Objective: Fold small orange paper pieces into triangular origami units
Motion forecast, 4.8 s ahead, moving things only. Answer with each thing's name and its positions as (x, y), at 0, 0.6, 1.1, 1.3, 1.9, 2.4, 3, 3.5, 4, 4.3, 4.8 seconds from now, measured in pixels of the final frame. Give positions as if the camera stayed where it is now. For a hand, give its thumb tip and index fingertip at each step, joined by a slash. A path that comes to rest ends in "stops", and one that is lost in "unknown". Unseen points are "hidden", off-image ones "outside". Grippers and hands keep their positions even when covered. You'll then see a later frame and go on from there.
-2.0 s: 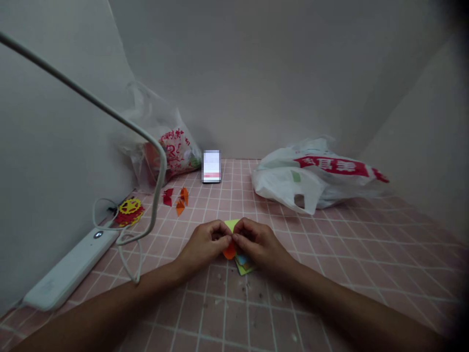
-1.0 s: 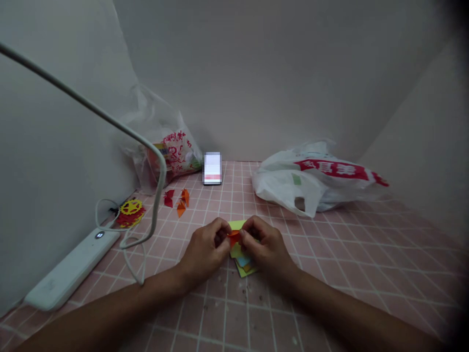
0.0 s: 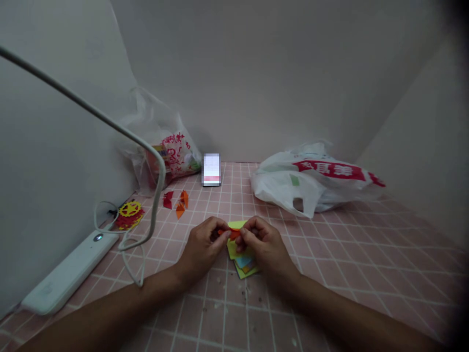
small orange origami paper: (232, 234) (230, 227) (227, 229) (232, 238) (234, 244) (234, 245) (234, 247) (231, 241) (231, 246) stops
right hand: (238, 228)/(245, 234) (237, 227)/(245, 234) (238, 226)/(242, 239) (237, 225)/(241, 235) (236, 234)/(243, 240) (235, 235)/(243, 240) (234, 234)/(241, 242) (234, 230)/(238, 240) (232, 235)/(237, 243) stops

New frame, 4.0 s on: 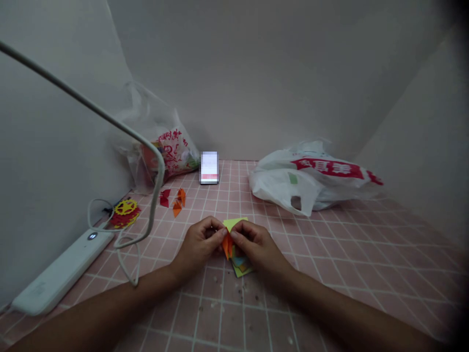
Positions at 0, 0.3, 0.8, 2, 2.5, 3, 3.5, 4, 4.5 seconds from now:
left hand: (229, 230)/(224, 235) (230, 231)/(224, 236) (230, 233)/(225, 238) (228, 239)/(224, 245) (227, 231)/(224, 240) (227, 228)/(224, 238) (228, 230)/(226, 240) stops
right hand: (229, 233)/(234, 241) (229, 234)/(233, 240) (229, 235)/(231, 240) (232, 241)/(231, 248) (233, 240)/(226, 246) (233, 239)/(225, 245) (227, 236)/(234, 242) stops

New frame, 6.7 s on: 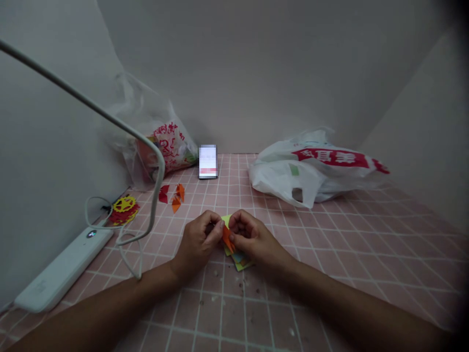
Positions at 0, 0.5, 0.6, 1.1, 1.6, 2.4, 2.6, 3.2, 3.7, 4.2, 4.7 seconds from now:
small orange origami paper: (228, 239) (228, 232) (227, 228) (227, 226) (229, 225) (230, 228) (230, 229) (230, 229) (232, 223) stops
left hand: (222, 223)/(221, 229) (224, 222)/(220, 228) (222, 219)/(218, 225) (224, 224)/(220, 227) (230, 226)/(223, 229) (233, 227)/(224, 233) (234, 229)/(224, 236) (232, 230)/(224, 236) (233, 226)/(223, 236) (229, 225)/(227, 220) (231, 225)/(223, 228)
right hand: (223, 237)/(232, 230) (229, 224)/(235, 226) (228, 223)/(235, 229) (228, 228)/(236, 230) (230, 227)/(236, 230) (233, 226)/(240, 229) (233, 227)/(239, 230) (233, 226)/(239, 228) (230, 228)/(231, 231) (231, 226)/(237, 231) (227, 229)/(231, 229)

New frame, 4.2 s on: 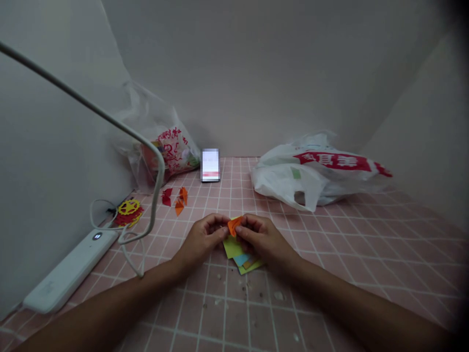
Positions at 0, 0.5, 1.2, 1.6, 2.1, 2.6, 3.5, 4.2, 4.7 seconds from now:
left hand: (232, 228)/(230, 223) (233, 228)/(225, 231) (234, 230)/(227, 227) (233, 231)/(226, 227) (230, 232)/(227, 230) (231, 229)/(223, 225) (239, 234)/(233, 239) (227, 222)/(228, 215) (230, 227)/(231, 223)
right hand: (233, 229)/(239, 234) (229, 232)/(234, 232) (231, 232)/(234, 235) (231, 234)/(234, 237) (231, 234)/(232, 239) (233, 232)/(234, 237) (235, 223)/(241, 231) (235, 224)/(243, 233) (233, 226)/(237, 223)

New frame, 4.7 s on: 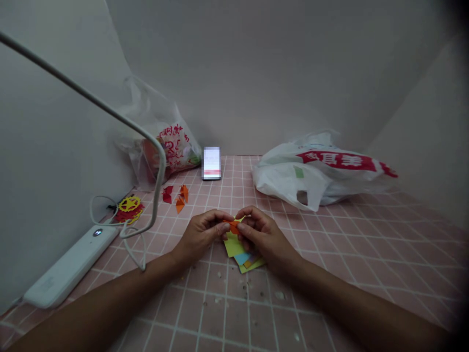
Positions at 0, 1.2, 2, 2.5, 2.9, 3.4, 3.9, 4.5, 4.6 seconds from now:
small orange origami paper: (234, 227) (236, 234) (236, 235) (236, 240) (233, 236) (229, 231) (228, 229) (231, 237) (231, 237)
left hand: (231, 225)/(232, 221) (232, 224)/(231, 225) (232, 224)/(232, 226) (235, 228)/(231, 229) (231, 223)/(227, 226) (224, 218)/(221, 221) (223, 217)/(220, 220) (228, 223)/(225, 226) (230, 222)/(226, 222)
right hand: (235, 224)/(238, 221) (233, 227)/(239, 230) (234, 230)/(241, 233) (234, 231)/(238, 235) (232, 226)/(237, 233) (229, 229)/(236, 234) stops

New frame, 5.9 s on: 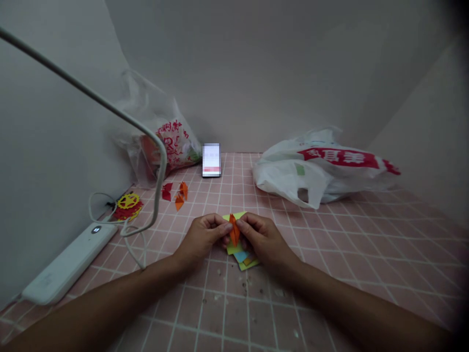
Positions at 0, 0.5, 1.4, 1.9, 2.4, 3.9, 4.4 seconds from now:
small orange origami paper: (234, 231) (235, 234) (233, 244) (232, 245) (229, 247) (225, 226) (225, 226)
left hand: (236, 225)/(229, 231) (239, 227)/(231, 231) (240, 240)/(232, 239) (238, 239)/(232, 241) (237, 243)/(229, 240) (233, 228)/(235, 227) (233, 228)/(234, 229)
right hand: (234, 221)/(240, 235) (235, 224)/(240, 238) (234, 222)/(240, 231) (233, 231)/(238, 235) (231, 232)/(239, 236) (238, 227)/(243, 236) (239, 228)/(243, 238)

